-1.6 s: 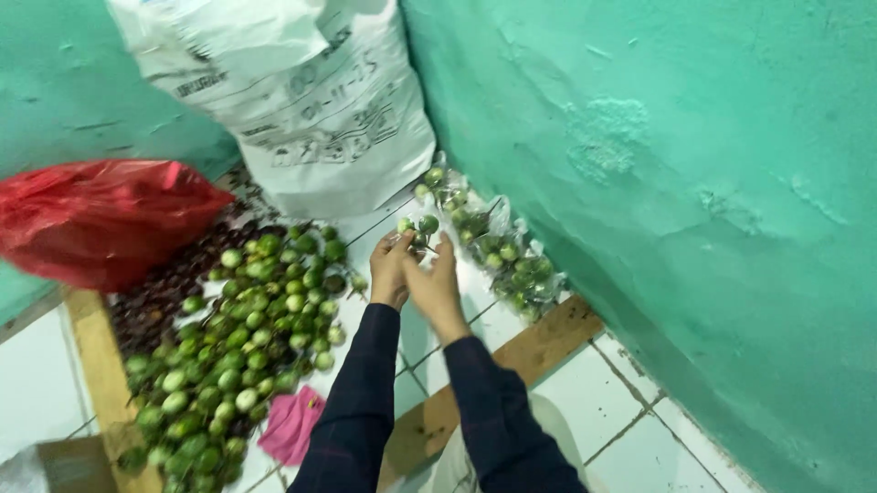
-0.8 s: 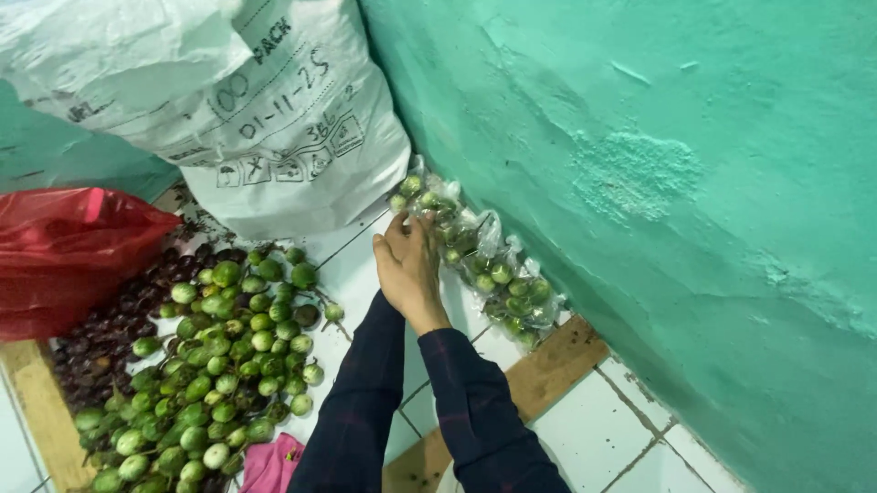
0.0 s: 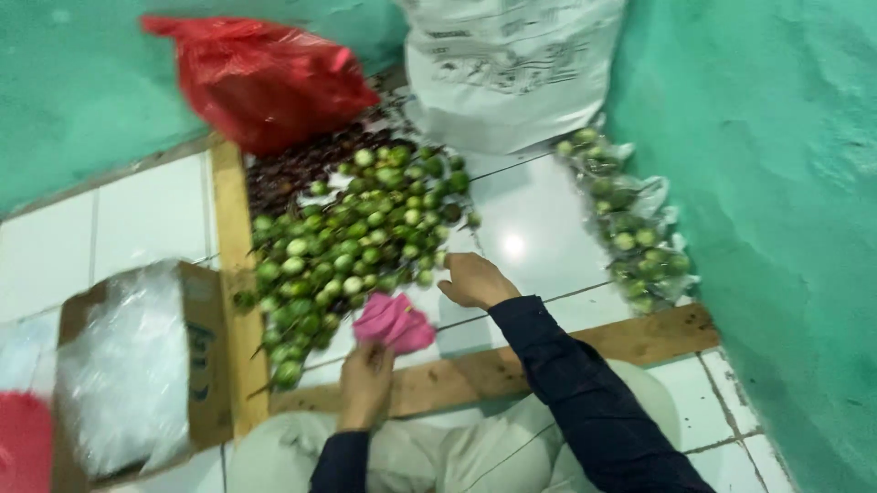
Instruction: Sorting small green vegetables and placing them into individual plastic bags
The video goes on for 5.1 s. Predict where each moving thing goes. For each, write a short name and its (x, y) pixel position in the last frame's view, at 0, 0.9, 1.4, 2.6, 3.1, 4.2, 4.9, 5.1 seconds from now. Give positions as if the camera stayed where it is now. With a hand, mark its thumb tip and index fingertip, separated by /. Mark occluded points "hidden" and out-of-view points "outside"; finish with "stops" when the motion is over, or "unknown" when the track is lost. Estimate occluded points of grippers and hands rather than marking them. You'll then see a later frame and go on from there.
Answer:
pink cloth: (393, 323) (386, 332) (389, 378) (433, 305) (406, 335) (390, 330) (393, 326) (392, 341)
round green eggplant: hidden hidden hidden (329, 336) hidden (391, 332) (385, 318) (387, 323)
left hand: (390, 351)/(386, 355) (393, 347)/(386, 349) (426, 374)/(421, 363) (339, 323)/(344, 324) (397, 345)/(404, 351) (407, 341)/(387, 325) (394, 331)/(385, 310) (405, 346)/(394, 315)
right hand: (441, 283)/(447, 266) (405, 313)/(398, 319) (396, 332)/(401, 351) (444, 281)/(435, 306) (399, 322)/(412, 346) (386, 320)/(390, 344) (396, 322)/(396, 336) (372, 331)/(369, 326)

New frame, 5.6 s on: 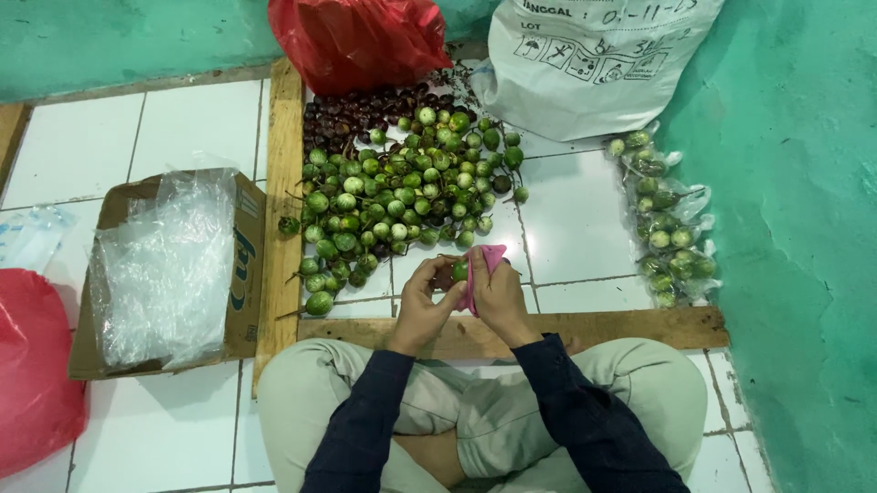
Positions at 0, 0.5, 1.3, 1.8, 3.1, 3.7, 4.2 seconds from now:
pink cloth: (482, 271) (478, 254) (453, 259) (464, 259) (504, 245) (505, 247) (491, 255)
round green eggplant: (459, 271) hidden hidden hidden (450, 328) (452, 331) (444, 338)
left hand: (466, 282)/(457, 259) (468, 285)/(468, 264) (443, 268)/(446, 265) (451, 268)/(453, 256) (460, 334)/(438, 326) (450, 319)/(425, 312) (405, 266)/(392, 255)
right hand: (472, 248)/(472, 284) (460, 249)/(464, 263) (446, 266)/(448, 263) (445, 262)/(457, 257) (517, 249)/(515, 246) (521, 240)/(521, 245) (506, 246)/(503, 253)

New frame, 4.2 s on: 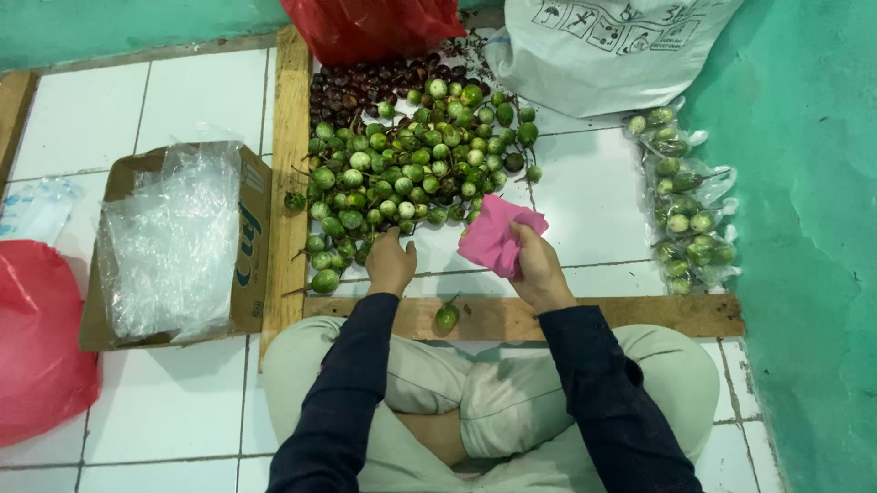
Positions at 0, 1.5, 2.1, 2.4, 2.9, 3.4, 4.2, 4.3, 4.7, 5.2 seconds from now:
pink cloth: (497, 234) (480, 252) (472, 244) (471, 251) (480, 231) (471, 254) (475, 238) (487, 223) (456, 248) (489, 228)
left hand: (409, 244)/(396, 233) (476, 268)/(469, 254) (467, 261)/(459, 244) (464, 254)/(458, 235) (459, 250)/(454, 236) (473, 267)/(465, 246) (476, 268)/(470, 260) (472, 267)/(468, 258) (449, 251)/(450, 256) (423, 306)/(414, 301)
right hand: (513, 225)/(510, 233) (468, 237)/(471, 261) (474, 251)/(473, 268) (465, 229)/(458, 267) (475, 226)/(478, 242) (466, 237)/(469, 254) (466, 245)/(476, 249) (473, 230)/(479, 236) (446, 249)/(456, 246) (494, 218)/(485, 228)

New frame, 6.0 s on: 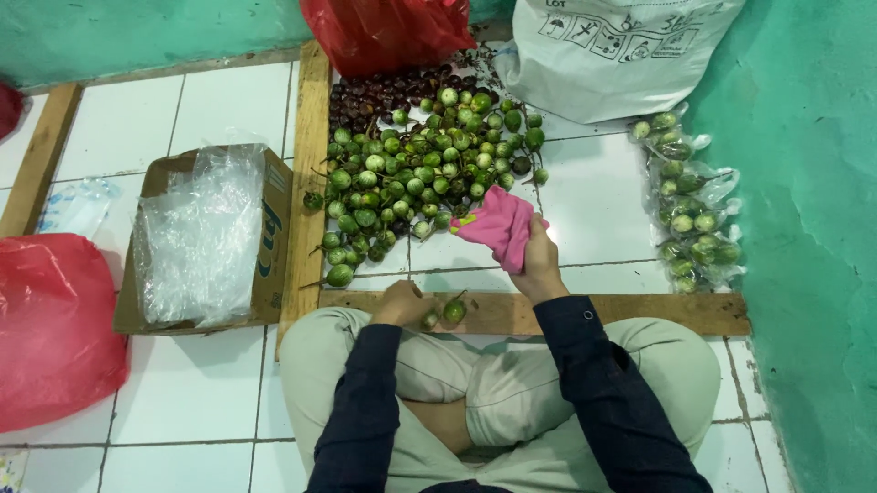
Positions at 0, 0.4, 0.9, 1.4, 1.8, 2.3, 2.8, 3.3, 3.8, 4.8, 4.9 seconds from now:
pink cloth: (496, 226) (490, 232) (488, 231) (459, 238) (471, 238) (473, 235) (469, 234) (458, 235) (480, 223) (488, 235) (493, 234)
round green eggplant: hidden hidden (375, 244) (415, 241) (454, 238) (458, 238) (457, 239) (456, 240) (455, 240) (477, 311) (478, 312)
left hand: (434, 305)/(421, 301) (364, 243)/(358, 258) (400, 246)/(383, 244) (457, 251)/(448, 235) (462, 253)/(454, 231) (453, 244)/(452, 228) (454, 249)/(450, 239) (447, 248)/(445, 235) (449, 241)/(455, 241) (486, 317)/(470, 303) (486, 318)/(472, 307)
right hand: (536, 214)/(513, 221) (515, 203)/(507, 218) (506, 204)/(498, 221) (447, 242)/(448, 228) (472, 224)/(454, 252) (467, 214)/(461, 242) (468, 243)/(460, 229) (449, 245)/(449, 215) (475, 218)/(464, 210) (485, 219)/(484, 245) (490, 221)/(489, 246)

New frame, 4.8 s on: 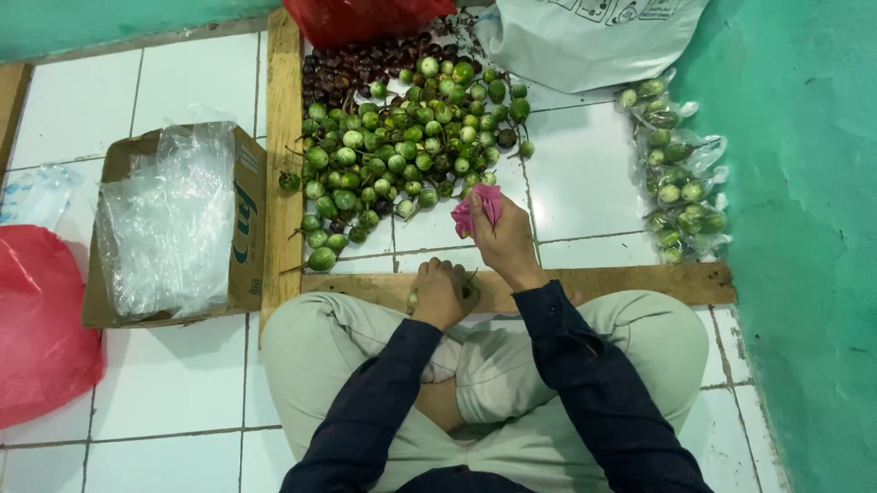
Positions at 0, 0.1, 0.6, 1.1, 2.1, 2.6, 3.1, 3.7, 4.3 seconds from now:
pink cloth: (476, 210) (480, 208) (511, 271) (513, 289) stops
small clear plastic bag: hidden hidden hidden hidden hidden (183, 267) (228, 238) (448, 232) (445, 239)
left hand: (476, 294)/(459, 281) (475, 295)/(460, 285) (471, 294)/(459, 282) (460, 284)/(453, 269) (206, 284)/(188, 263) (169, 258)/(180, 263) (253, 238)/(253, 264) (437, 252)/(443, 249) (447, 246)/(442, 242)
right hand: (472, 192)/(472, 220) (477, 194)/(476, 220) (493, 303)/(504, 289) (467, 267)/(469, 253) (203, 282)/(210, 271) (198, 275)/(193, 258) (284, 227)/(277, 233) (463, 224)/(456, 222) (453, 247)/(461, 216)

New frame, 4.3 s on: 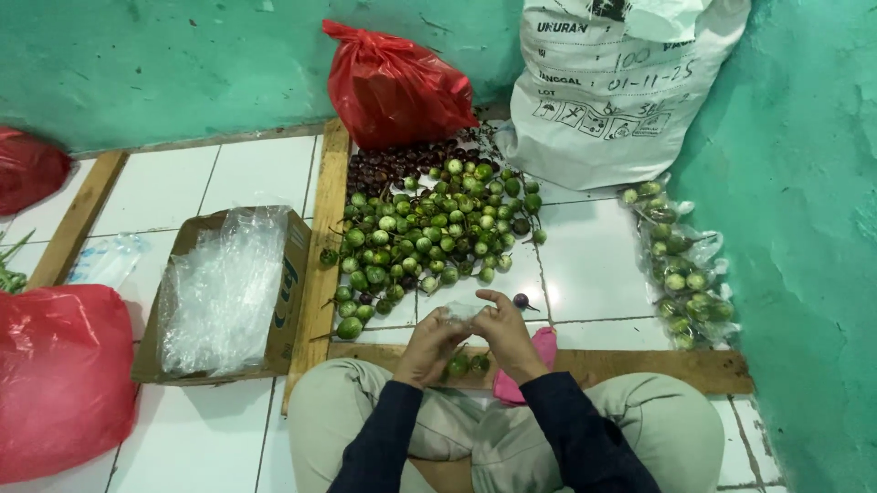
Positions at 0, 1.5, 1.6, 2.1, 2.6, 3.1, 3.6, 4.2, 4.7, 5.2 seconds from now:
round green eggplant: (458, 364) (458, 364) (458, 364) (458, 364) (458, 364) (458, 364) (449, 370) (465, 322) (468, 320) hidden
round green eggplant: (480, 363) hidden (471, 354) (465, 324) (474, 322) hidden hidden hidden hidden hidden
small clear plastic bag: (463, 314) (443, 302) (439, 302) (458, 316) (466, 323) (461, 323) (451, 321) (456, 322) (464, 318) (445, 331)
left hand: (465, 320)/(460, 316) (420, 307)/(423, 301) (417, 307)/(420, 302) (443, 315)/(451, 320) (456, 319)/(460, 326) (445, 315)/(450, 322) (431, 311)/(437, 316) (441, 312)/(447, 319) (454, 319)/(458, 324) (434, 316)/(440, 320)
right hand: (470, 322)/(479, 294) (481, 368)/(479, 356) (469, 367)/(474, 350) (461, 334)/(465, 314) (467, 327)/(484, 320) (469, 327)/(472, 319) (458, 382)/(450, 362) (460, 338)/(460, 309) (461, 331)/(472, 320) (442, 347)/(455, 352)

